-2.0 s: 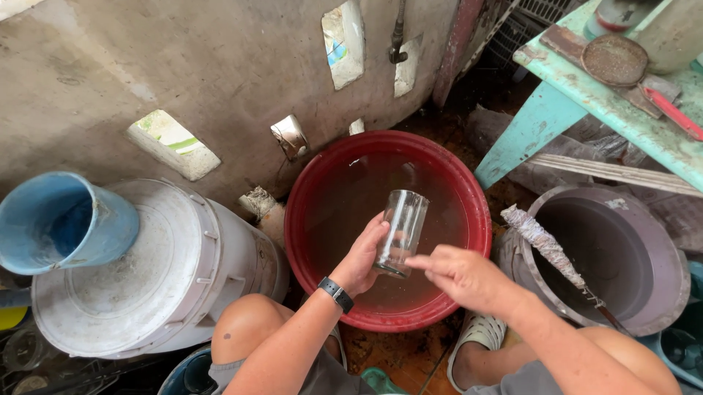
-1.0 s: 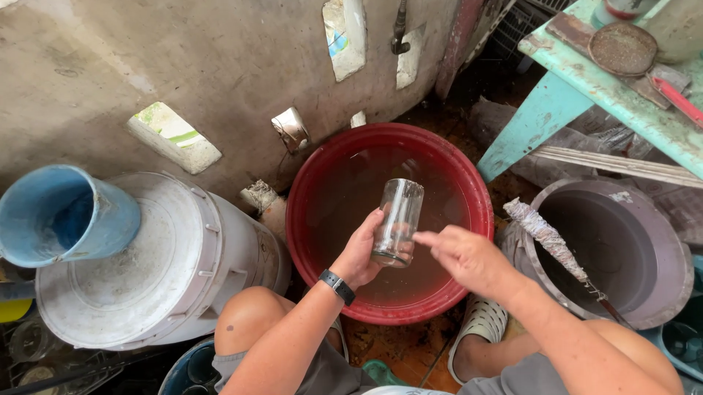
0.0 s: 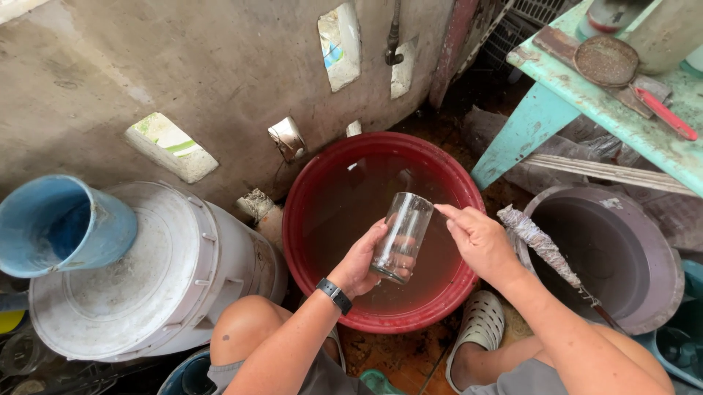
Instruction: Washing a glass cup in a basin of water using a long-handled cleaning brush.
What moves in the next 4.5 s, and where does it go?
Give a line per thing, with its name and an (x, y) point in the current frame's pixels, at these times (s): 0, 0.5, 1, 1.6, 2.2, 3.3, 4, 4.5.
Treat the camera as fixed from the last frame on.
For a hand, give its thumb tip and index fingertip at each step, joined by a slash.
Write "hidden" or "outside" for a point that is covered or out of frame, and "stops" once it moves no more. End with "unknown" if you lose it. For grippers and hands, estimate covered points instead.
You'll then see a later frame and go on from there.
right hand: (450, 223)/(437, 215) (429, 258)/(407, 254) (440, 248)/(421, 238) (444, 250)/(422, 244) (439, 242)/(421, 232) (426, 259)/(404, 257) (446, 227)/(439, 224) (426, 263)/(401, 259)

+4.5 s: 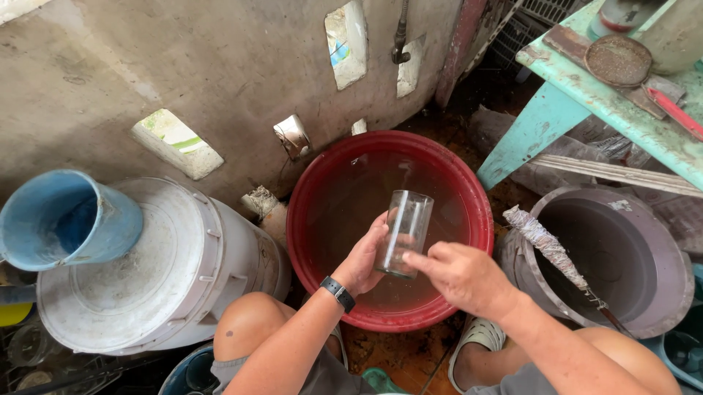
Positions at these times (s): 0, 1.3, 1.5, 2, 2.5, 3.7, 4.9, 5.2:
clear glass cup: (404, 233) (405, 237) (407, 237) (407, 238) (407, 234) (407, 237) (392, 224) (405, 232)
red-orange utility knife: hidden hidden hidden hidden hidden (441, 198) (425, 225) (458, 230)
left hand: (387, 225)/(398, 208) (389, 226)/(401, 213) (392, 226)/(402, 214) (393, 226)/(402, 215) (395, 227)/(399, 212) (405, 240)/(399, 211) (392, 226)/(379, 199) (399, 237)/(396, 208)
right hand: (429, 263)/(404, 259) (442, 243)/(429, 235) (444, 241)/(427, 231) (447, 236)/(433, 222) (446, 236)/(431, 221) (457, 220)/(445, 205) (444, 244)/(429, 230) (458, 213)/(449, 195)

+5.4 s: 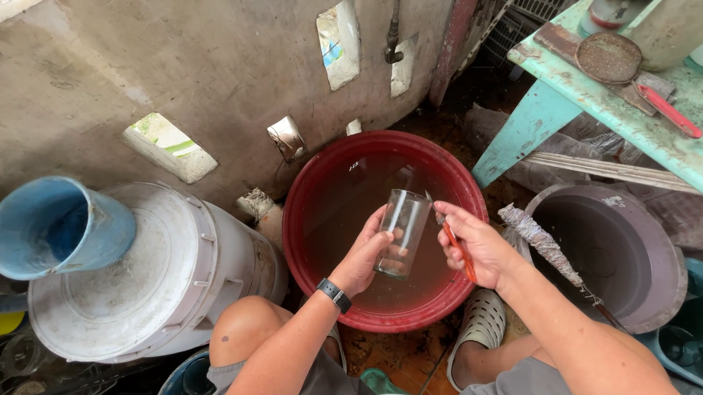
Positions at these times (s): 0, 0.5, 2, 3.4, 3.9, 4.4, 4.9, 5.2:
clear glass cup: (402, 233) (401, 234) (382, 220) (380, 224) (376, 233) (367, 260) (364, 267) (368, 267)
red-orange utility knife: (453, 239) (446, 236) (443, 216) outside stops
long-handled cloth-wrapped brush: (551, 256) (551, 256) (551, 256) (551, 256) (558, 247) (431, 232) (423, 230) (417, 236)
left hand: (395, 237)/(392, 205) (394, 236)/(390, 205) (381, 221)/(366, 198) (381, 226)/(368, 203) (380, 238)/(356, 214) (373, 276)/(353, 249) (371, 289)/(354, 255) (372, 292)/(355, 255)
right hand: (448, 219)/(439, 205) (445, 219)/(435, 209) (460, 225)/(449, 212) (626, 226)/(627, 209) (588, 272)/(585, 262) (464, 251)/(460, 259) (448, 243)/(446, 255) (447, 250)/(443, 257)

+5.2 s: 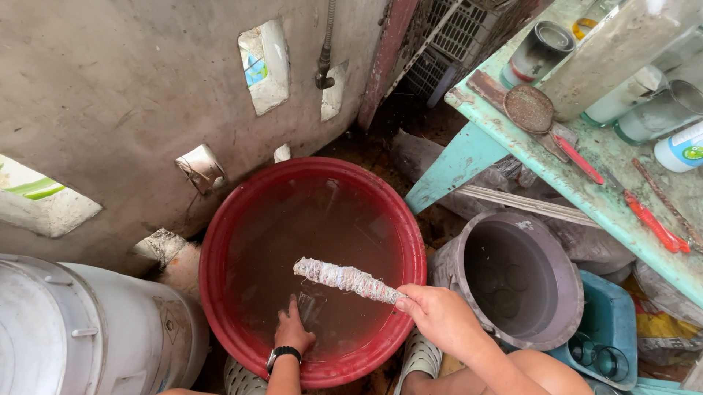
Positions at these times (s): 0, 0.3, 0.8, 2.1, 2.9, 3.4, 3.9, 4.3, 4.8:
clear glass cup: (306, 308) hidden hidden (286, 233) (289, 247) (335, 254) (343, 264) (347, 267) (351, 257)
long-handled cloth-wrapped brush: (369, 287) (367, 291) (365, 292) (416, 178) (406, 219) (417, 237) (406, 247) (408, 248) (385, 267)
left hand: (312, 337)/(291, 296) (320, 326)/(296, 298) (296, 334)/(293, 312) (283, 243)/(232, 193) (251, 217)/(267, 219) (356, 290)/(329, 220) (353, 291)/(341, 236) (360, 297)/(344, 235) (362, 297)/(343, 235)
right hand: (401, 300)/(396, 307) (399, 304)/(394, 308) (398, 305)/(394, 311) (432, 225)/(425, 219) (414, 258)/(407, 230) (425, 253)/(423, 225) (421, 271)/(418, 223) (422, 258)/(422, 228) (395, 279)/(392, 248)

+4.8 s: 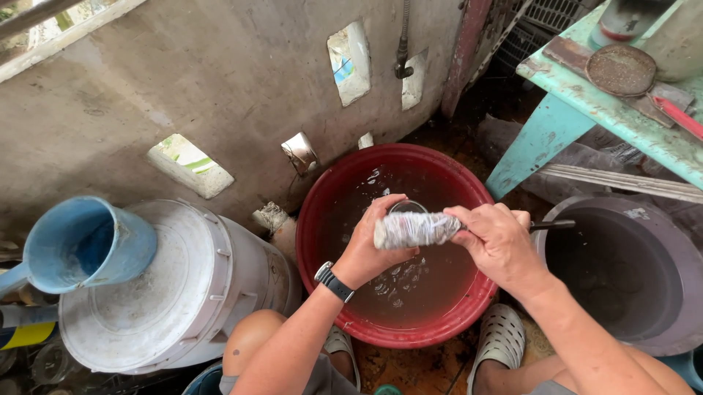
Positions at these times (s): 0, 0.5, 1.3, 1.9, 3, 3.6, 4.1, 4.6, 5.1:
clear glass cup: (408, 217) (399, 227) (406, 235) (407, 250) (375, 226) (371, 221) (393, 233) (403, 247) (396, 240)
long-handled cloth-wrapped brush: (438, 228) (463, 218) (448, 219) (455, 209) (441, 228) (422, 252) (445, 205) (410, 227) (406, 242)
left hand: (416, 253)/(402, 199) (412, 257)/(399, 201) (422, 259)/(407, 202) (380, 215)/(400, 205) (342, 191)/(366, 197) (338, 190)/(360, 190) (359, 199)/(379, 199) (375, 206)/(392, 211) (363, 200)/(392, 206)
right hand: (447, 240)/(447, 214) (479, 226)/(476, 202) (457, 228)/(457, 207) (463, 219)/(462, 201) (454, 236)/(449, 215) (433, 262)/(422, 235) (455, 214)/(453, 197) (415, 236)/(414, 213) (415, 251)/(412, 225)

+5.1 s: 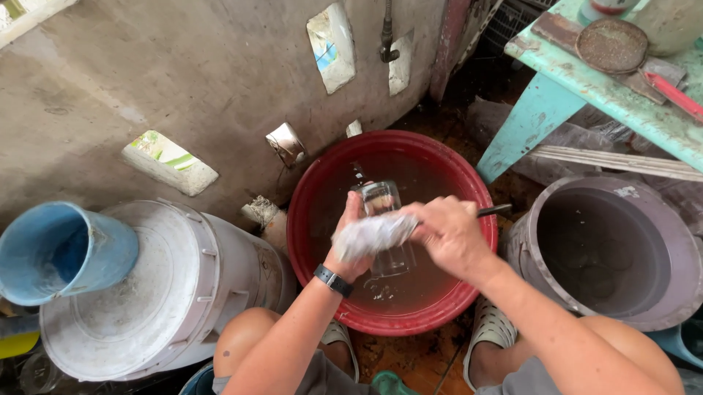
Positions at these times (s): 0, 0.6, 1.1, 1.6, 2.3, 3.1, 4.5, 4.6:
clear glass cup: (386, 228) (364, 210) (364, 208) (372, 213) (396, 238) (370, 216) (391, 237) (392, 235)
long-handled cloth-wrapped brush: (395, 230) (430, 215) (400, 250) (432, 203) (426, 189) (431, 206) (403, 220) (432, 183)
left hand: (350, 189)/(380, 194) (342, 179)/(346, 182) (335, 183)/(351, 177) (337, 185)/(353, 180) (368, 201)/(379, 191) (353, 185)/(357, 184) (364, 194)/(383, 189) (366, 196)/(388, 192)
right hand: (404, 239)/(400, 213) (436, 225)/(432, 205) (411, 255)/(402, 231) (443, 210)/(442, 192) (429, 201)/(428, 182) (442, 218)/(437, 195) (410, 227)/(407, 206) (437, 192)/(437, 176)

